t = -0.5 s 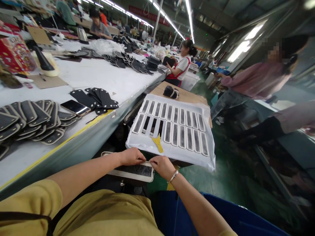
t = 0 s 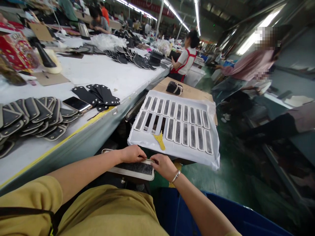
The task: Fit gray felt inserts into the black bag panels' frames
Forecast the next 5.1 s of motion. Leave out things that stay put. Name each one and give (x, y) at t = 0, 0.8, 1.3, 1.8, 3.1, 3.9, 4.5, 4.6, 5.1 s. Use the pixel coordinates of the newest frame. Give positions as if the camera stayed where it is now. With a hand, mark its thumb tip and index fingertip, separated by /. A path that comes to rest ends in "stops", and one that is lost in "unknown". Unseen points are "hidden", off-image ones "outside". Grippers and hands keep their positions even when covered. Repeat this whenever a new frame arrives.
left hand: (143, 160)/(146, 162) (143, 159)/(146, 159) (142, 161)/(147, 162) (140, 165)/(146, 164) (122, 159)/(132, 160) (130, 162)/(136, 160) (126, 165)/(137, 160) stops
right hand: (153, 163)/(149, 162) (152, 160)/(149, 161) (150, 162)/(148, 164) (150, 170)/(150, 169) (140, 161)/(137, 161) (142, 167)/(138, 163) (145, 159)/(142, 161) (145, 160)/(143, 159) (140, 163)/(138, 159)

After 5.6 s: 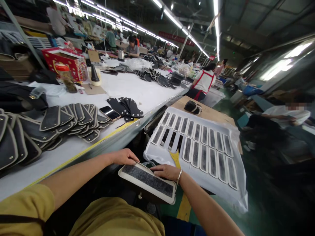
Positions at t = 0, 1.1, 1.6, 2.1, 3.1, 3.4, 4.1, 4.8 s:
left hand: (133, 163)/(139, 163) (133, 167)/(139, 167) (130, 162)/(136, 162) (128, 162)/(136, 164) (150, 196)/(156, 192) (161, 201)/(161, 202) (160, 196)/(160, 199) (156, 196)/(160, 195)
right hand: (154, 174)/(149, 169) (144, 169)/(139, 167) (139, 164)/(135, 164) (133, 162)/(132, 167) (177, 192)/(173, 186) (172, 206)/(170, 204) (173, 203)/(171, 206) (163, 220)/(161, 201)

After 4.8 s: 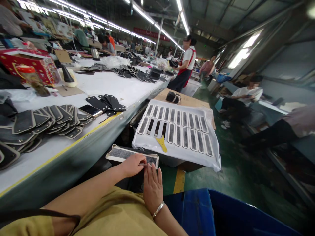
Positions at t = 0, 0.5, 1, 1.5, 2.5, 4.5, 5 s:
left hand: (141, 166)/(145, 164) (133, 162)/(132, 165) (132, 159)/(132, 161) (122, 159)/(121, 160) (110, 155)/(110, 157) unknown
right hand: (148, 180)/(145, 167) (144, 179)/(143, 165) (136, 171)/(135, 159) (131, 171)/(133, 158) (112, 171)/(121, 155) unknown

